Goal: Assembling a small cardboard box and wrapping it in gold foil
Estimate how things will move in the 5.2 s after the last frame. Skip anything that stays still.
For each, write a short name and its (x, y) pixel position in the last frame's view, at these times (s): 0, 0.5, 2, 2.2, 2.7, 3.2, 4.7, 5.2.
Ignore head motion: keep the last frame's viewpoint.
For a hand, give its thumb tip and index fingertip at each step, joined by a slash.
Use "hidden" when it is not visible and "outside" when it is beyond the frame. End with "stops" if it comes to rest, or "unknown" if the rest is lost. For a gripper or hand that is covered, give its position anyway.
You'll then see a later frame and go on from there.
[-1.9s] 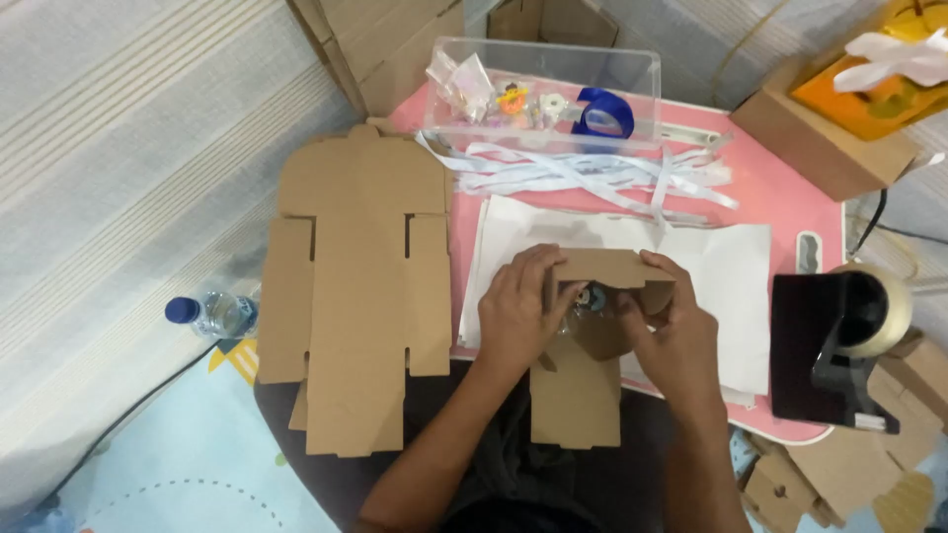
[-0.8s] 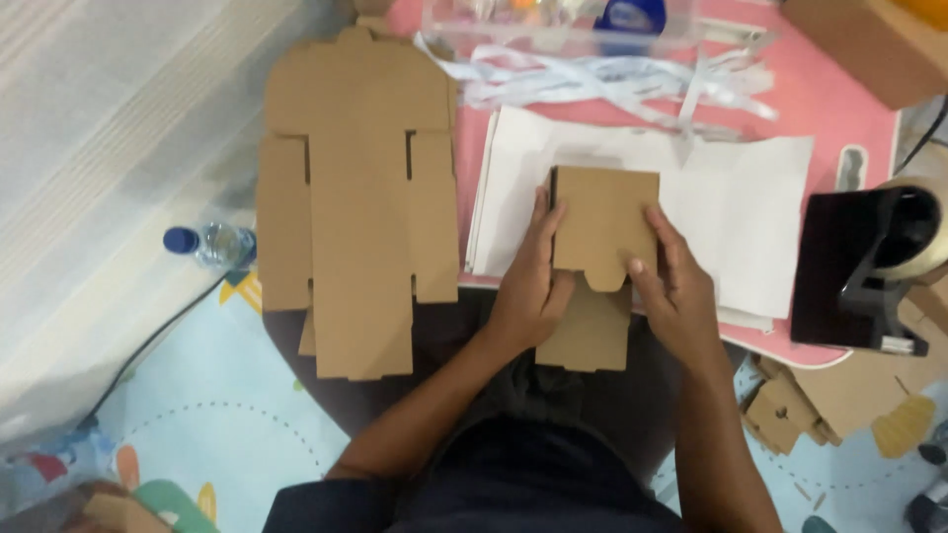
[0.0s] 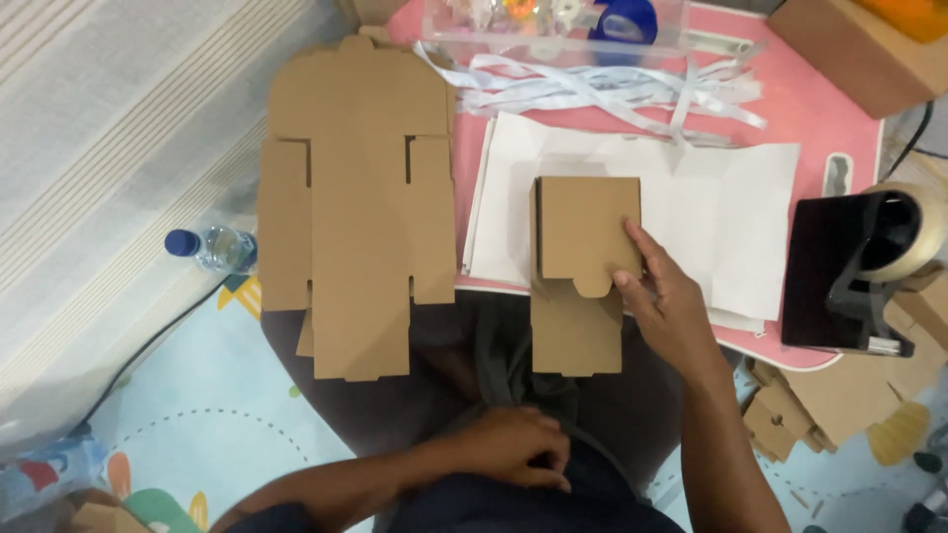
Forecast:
left hand: (562, 487)/(549, 471) (576, 477)/(563, 459) (540, 291)/(555, 255) (544, 284)/(554, 251) (543, 278)/(555, 252) (548, 302)/(548, 263) (547, 349)/(559, 330) (509, 321)/(494, 313)
right hand: (618, 277)/(630, 228) (615, 284)/(630, 230) (624, 298)/(624, 232) (623, 288)/(622, 230) (620, 281)/(617, 234) (589, 400)/(613, 323) (580, 355)/(570, 334) (580, 367)/(573, 339)

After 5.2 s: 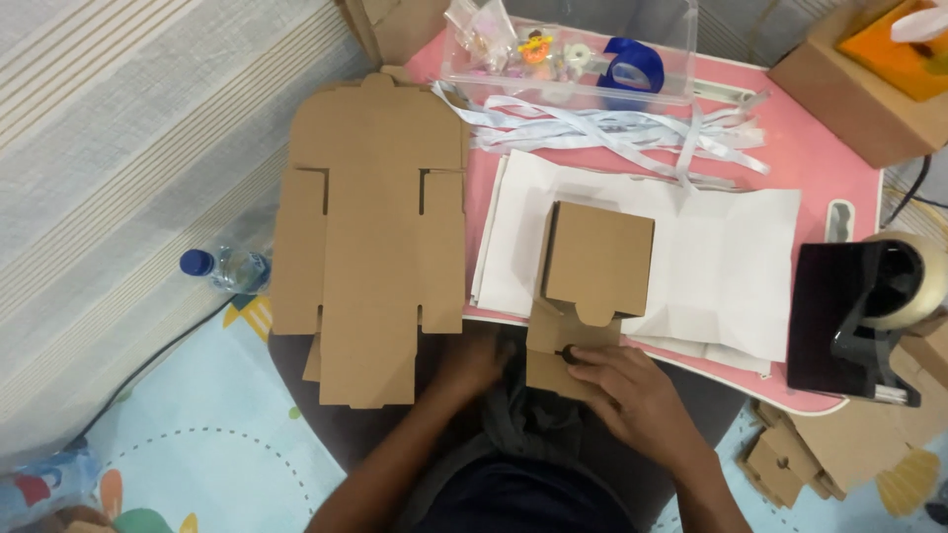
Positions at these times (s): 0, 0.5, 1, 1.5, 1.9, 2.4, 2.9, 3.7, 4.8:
left hand: (509, 350)/(494, 341) (514, 385)/(511, 353) (553, 357)/(550, 345) (553, 335)/(534, 340) (553, 340)/(557, 323) (549, 357)/(549, 324) (556, 368)/(555, 347) (596, 320)/(614, 263) (593, 331)/(617, 267)
right hand: (581, 397)/(574, 370) (601, 399)/(597, 367) (615, 354)/(618, 348) (610, 342)/(615, 332) (598, 356)/(605, 336) (597, 365)/(611, 341) (602, 359)/(632, 319) (595, 363)/(630, 316) (604, 361)/(626, 323)

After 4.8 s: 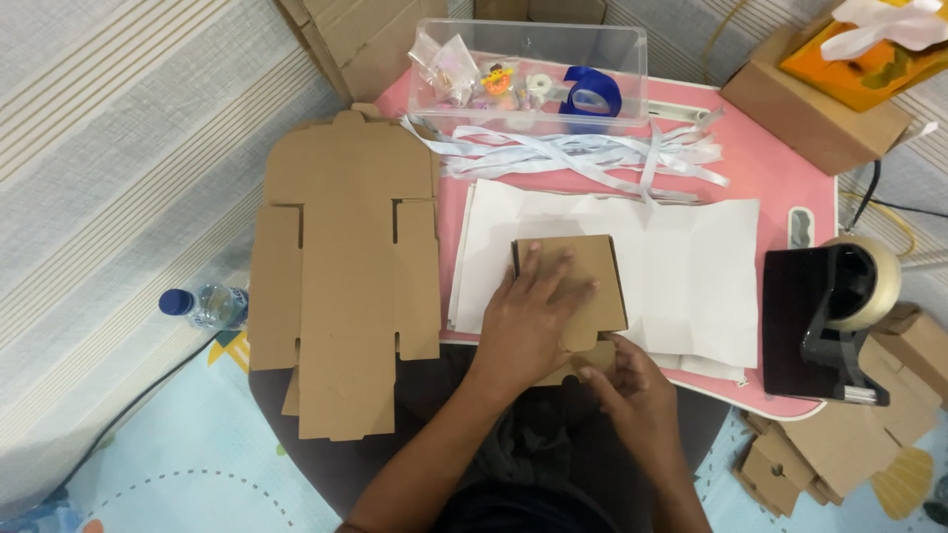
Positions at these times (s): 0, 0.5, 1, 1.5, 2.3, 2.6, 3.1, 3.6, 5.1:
left hand: (574, 347)/(592, 284) (547, 345)/(570, 306) (546, 348)/(588, 301) (551, 342)/(592, 297) (568, 328)/(598, 283) (569, 323)/(599, 276) (573, 330)/(603, 281) (569, 331)/(597, 284) (566, 384)/(568, 277)
right hand: (587, 376)/(607, 339) (595, 365)/(603, 344) (602, 410)/(596, 392) (625, 387)/(606, 372) (613, 363)/(649, 344) (600, 367)/(612, 333) (615, 361)/(613, 323) (617, 360)/(616, 321) (624, 371)/(636, 330)

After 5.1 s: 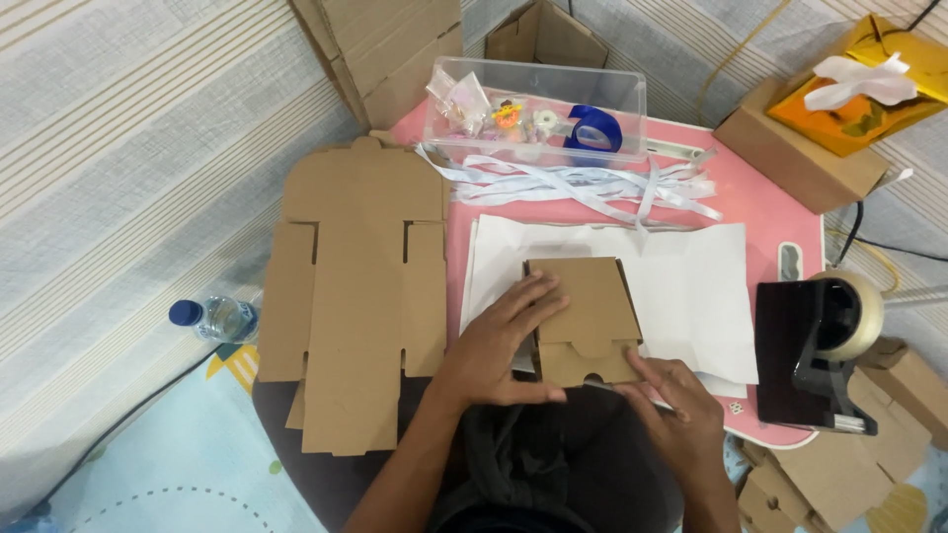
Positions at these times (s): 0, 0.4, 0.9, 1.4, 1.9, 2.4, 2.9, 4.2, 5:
small brown cardboard box: (584, 317) (582, 319) (584, 317) (583, 315) (580, 321) (607, 373) (598, 364) (590, 347) (544, 347)
left hand: (565, 403)/(567, 300) (564, 358)/(573, 316) (546, 343)/(569, 316) (540, 355)/(568, 325) (565, 388)/(524, 275) (574, 478)/(549, 311) (557, 451)/(536, 312) (558, 408)/(512, 295) (566, 414)/(485, 305)
right hand: (619, 393)/(631, 352) (601, 403)/(613, 355) (606, 395)/(619, 351) (609, 384)/(632, 362) (597, 395)/(643, 315) (635, 482)/(664, 382) (669, 461)/(651, 363) (643, 409)/(635, 338) (574, 410)/(589, 343)

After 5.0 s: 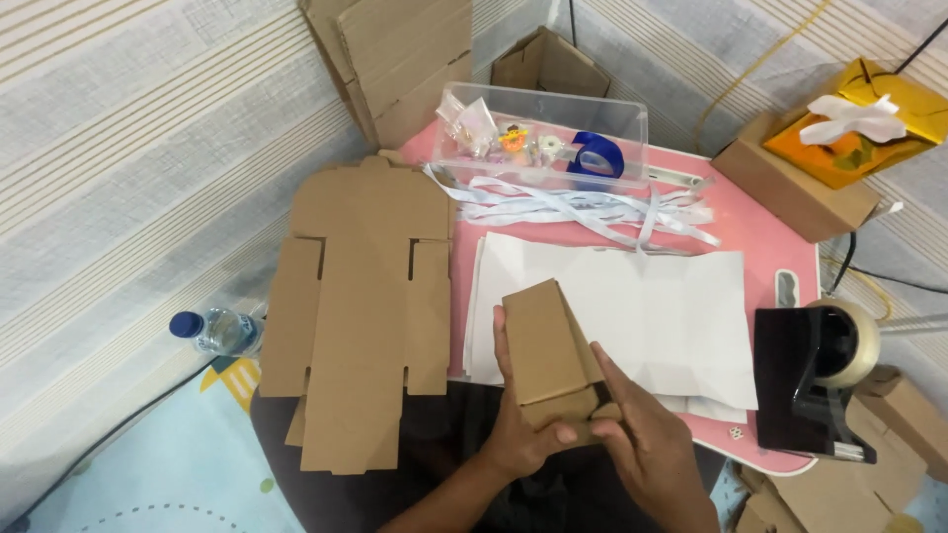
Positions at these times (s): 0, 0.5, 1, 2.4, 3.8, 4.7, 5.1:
small brown cardboard box: (557, 361) (555, 365) (552, 361) (581, 348) (598, 372) (589, 382) (590, 390)
left hand: (580, 429)/(498, 318) (546, 396)/(501, 304) (546, 405)/(497, 302) (532, 368)/(534, 304) (581, 423)/(585, 333) (545, 389)/(537, 310) (568, 424)/(547, 324)
right hand: (585, 426)/(601, 358) (583, 415)/(605, 366) (585, 419)/(611, 402) (591, 410)/(604, 381) (616, 412)/(655, 338) (616, 443)/(655, 339) (641, 431)/(608, 349)

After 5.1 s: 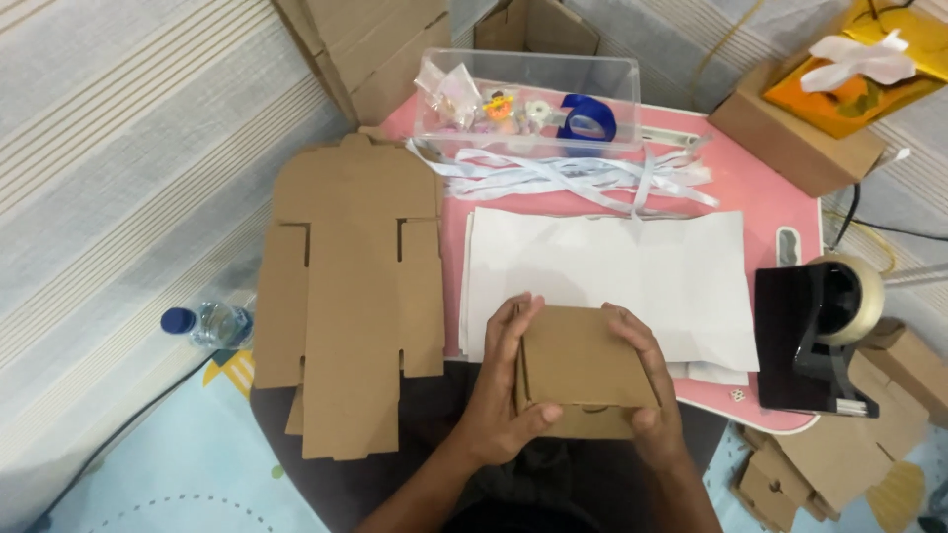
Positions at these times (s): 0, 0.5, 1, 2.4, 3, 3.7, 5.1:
small brown cardboard box: (587, 370) (589, 375) (582, 365) (784, 281) (664, 291) (666, 295) (608, 317)
white-backed gold foil sheet: (609, 290) (609, 290) (609, 290) (609, 290) (609, 290) (623, 287) (601, 308)
left hand: (564, 407)/(540, 304) (558, 414)/(542, 308) (555, 382)/(522, 297) (517, 320)/(483, 257) (535, 325)/(500, 278) (547, 347)/(512, 273) (495, 340)/(506, 324)
right hand: (639, 410)/(606, 327) (627, 434)/(625, 351) (611, 385)/(642, 310) (850, 307)/(851, 256) (722, 292)/(729, 264) (721, 301)/(722, 271) (672, 277)/(675, 241)

